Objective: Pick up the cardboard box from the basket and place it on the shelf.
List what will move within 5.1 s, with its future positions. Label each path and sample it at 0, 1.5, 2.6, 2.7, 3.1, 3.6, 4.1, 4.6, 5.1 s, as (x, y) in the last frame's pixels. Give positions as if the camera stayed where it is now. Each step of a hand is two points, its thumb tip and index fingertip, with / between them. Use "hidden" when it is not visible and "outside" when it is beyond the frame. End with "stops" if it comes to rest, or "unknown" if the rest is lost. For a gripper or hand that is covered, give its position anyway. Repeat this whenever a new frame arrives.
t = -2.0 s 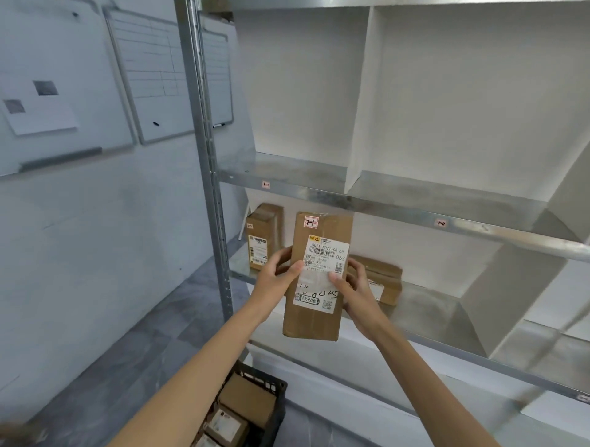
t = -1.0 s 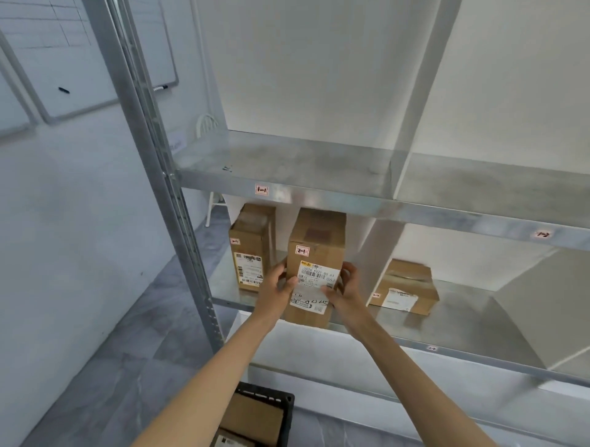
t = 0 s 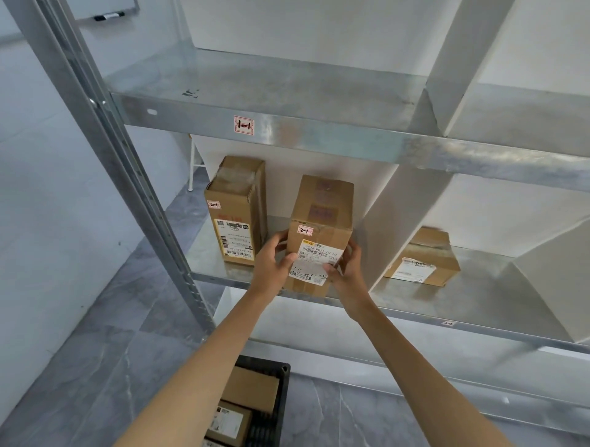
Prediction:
long cardboard box marked 7022: (250, 388) (250, 388) (250, 388) (250, 388) (250, 388) (250, 388) (250, 388) (244, 393) (213, 386)
left hand: (296, 253)/(290, 234) (270, 223)/(269, 227) unknown
right hand: (320, 266)/(338, 239) (353, 234)/(364, 212) outside outside outside (261, 379)/(263, 383) (258, 376)/(255, 375) (261, 386)/(259, 381) (240, 374)/(235, 376)

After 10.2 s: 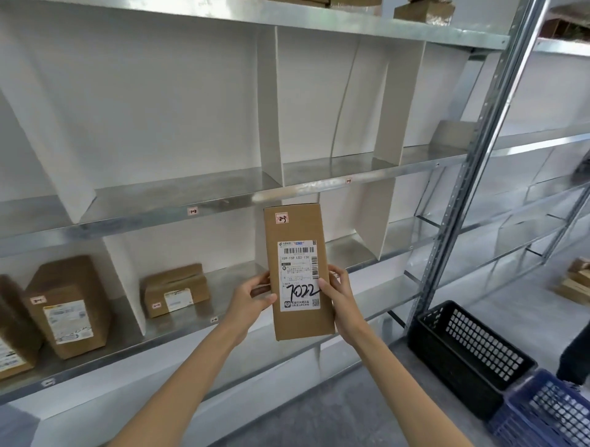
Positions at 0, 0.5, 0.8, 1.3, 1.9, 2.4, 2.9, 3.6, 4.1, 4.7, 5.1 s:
long cardboard box marked 7022: (299, 271) (356, 252) (351, 248) (325, 246) (303, 246) (298, 251) (291, 249) stops
left hand: (273, 299)/(271, 272) (354, 268)/(347, 247) (353, 259)/(345, 241) (325, 247)/(319, 240) (308, 242)/(302, 238) (308, 251)/(297, 248) (297, 245)/(286, 243) (298, 257)/(290, 254) (299, 239)/(293, 249) (290, 234)/(295, 243) (225, 309)/(235, 307)
right hand: (316, 278)/(322, 269) (384, 253)/(386, 243) (379, 247)/(380, 238) (345, 242)/(347, 234) (326, 248)/(323, 241) (325, 256)/(317, 243) (313, 251)/(308, 239) (314, 252)/(316, 238) (325, 238)/(320, 233) (306, 229)/(302, 239) (258, 274)/(260, 288)

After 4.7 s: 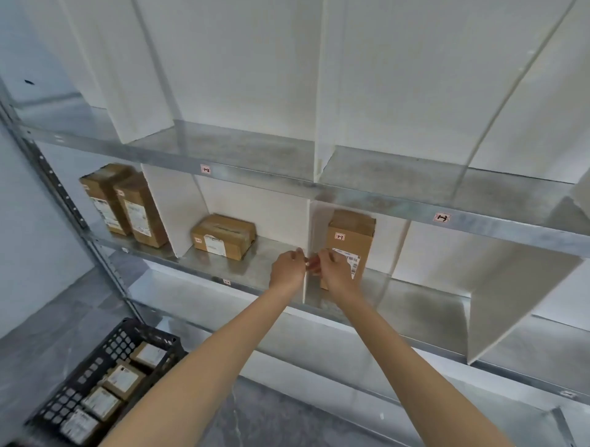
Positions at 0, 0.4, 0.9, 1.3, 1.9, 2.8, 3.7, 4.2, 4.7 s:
wide cardboard box with white label: (124, 379) (124, 379) (124, 379) (124, 379) (124, 379) (119, 377) (110, 358) outside outside
left hand: (297, 247)/(306, 262) (116, 285)/(132, 290) outside outside outside (115, 385)/(114, 382) (94, 364)/(89, 362) outside outside
right hand: (323, 253)/(309, 263) (189, 272)/(173, 288) (31, 327)/(15, 346) (20, 304)/(11, 319) (40, 285)/(34, 295) (129, 363)/(131, 368) (113, 352)/(114, 347) (6, 259)/(14, 254) outside

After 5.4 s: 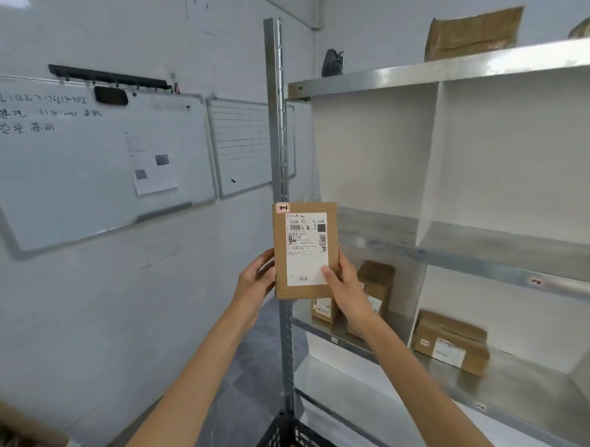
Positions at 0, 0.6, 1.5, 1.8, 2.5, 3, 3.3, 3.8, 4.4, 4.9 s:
wide cardboard box with white label: (306, 250) (463, 252) (390, 219) (354, 196) (333, 194) (333, 195) (334, 193) stops
left hand: (276, 267)/(279, 248) (423, 264)/(422, 242) (352, 228)/(353, 214) (322, 203)/(325, 194) (309, 200)/(313, 194) (308, 206)/(312, 201) (311, 203)/(315, 198) (307, 201)/(311, 194) (313, 193)/(315, 185) (303, 305)/(309, 293)
right hand: (320, 264)/(326, 243) (502, 276)/(507, 247) (418, 242)/(431, 214) (373, 219)/(385, 195) (345, 208)/(352, 190) (343, 214)/(351, 195) (344, 212)/(352, 193) (345, 206)/(364, 187) (355, 195)/(363, 181) (351, 286)/(342, 280)

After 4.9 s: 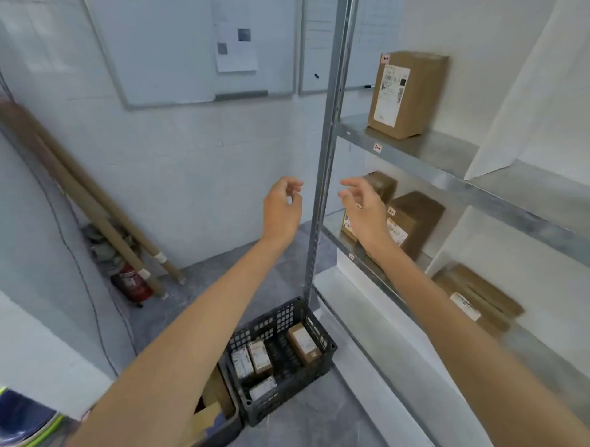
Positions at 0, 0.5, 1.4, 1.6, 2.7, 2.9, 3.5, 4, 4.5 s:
small cardboard box with red-edged label: (260, 357) (260, 357) (260, 357) (260, 357) (267, 341) (265, 321) (239, 171) (248, 90) (258, 85)
left hand: (292, 195)/(302, 185) (239, 237)/(246, 226) (241, 314)/(244, 311) (245, 335)/(249, 333) (265, 349)/(254, 351) (260, 323)/(254, 323) (234, 177)/(224, 176) (239, 96)/(227, 91) (252, 95)/(238, 89)
right hand: (344, 191)/(340, 183) (282, 231)/(279, 224) (276, 305)/(274, 307) (273, 324)/(276, 320) (274, 348)/(275, 344) (273, 329)/(272, 326) (253, 183)/(247, 174) (262, 106)/(262, 92) (277, 99)/(278, 86)

